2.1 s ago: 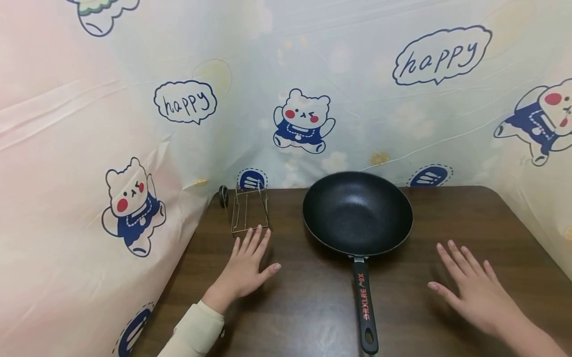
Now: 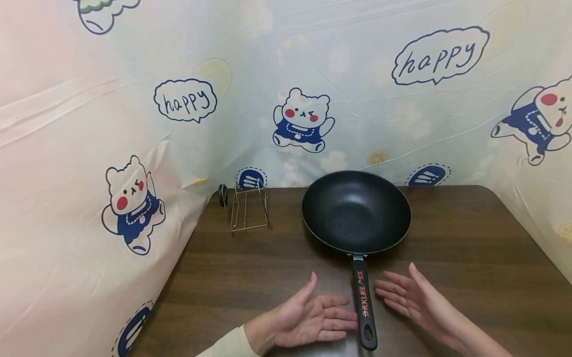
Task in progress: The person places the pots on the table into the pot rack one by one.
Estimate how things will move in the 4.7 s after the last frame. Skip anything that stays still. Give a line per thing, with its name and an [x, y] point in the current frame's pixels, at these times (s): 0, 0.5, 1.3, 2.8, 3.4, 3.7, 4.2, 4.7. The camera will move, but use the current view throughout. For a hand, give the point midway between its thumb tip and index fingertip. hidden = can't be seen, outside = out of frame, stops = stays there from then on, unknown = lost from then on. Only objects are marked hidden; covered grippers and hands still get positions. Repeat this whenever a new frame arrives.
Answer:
black wok with long handle: [357, 214] [357, 214] [357, 214] [357, 213] [353, 208] [348, 204] [341, 194] [336, 184]
left hand: [325, 288] [343, 310] [367, 323] [370, 332] [364, 341] [355, 344] [342, 342] [337, 328]
right hand: [389, 270] [371, 265] [353, 261] [342, 264] [337, 262] [332, 261] [326, 257] [327, 252]

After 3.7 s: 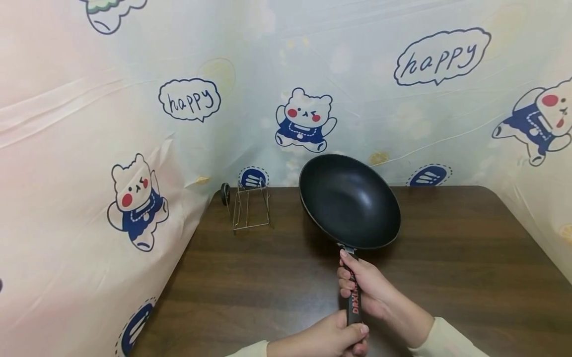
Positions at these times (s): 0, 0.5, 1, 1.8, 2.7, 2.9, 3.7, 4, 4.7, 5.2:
black wok with long handle: [349, 203] [343, 193] [338, 183] [330, 176] [280, 150] [264, 143] [230, 139] [234, 148] [251, 162] [255, 169]
left hand: [357, 340] [344, 339] [339, 324] [320, 316] [289, 296] [279, 290] [260, 281] [263, 282] [271, 286] [273, 288]
right hand: [334, 259] [328, 254] [329, 249] [323, 246] [283, 224] [271, 219] [245, 215] [248, 219] [259, 226] [261, 229]

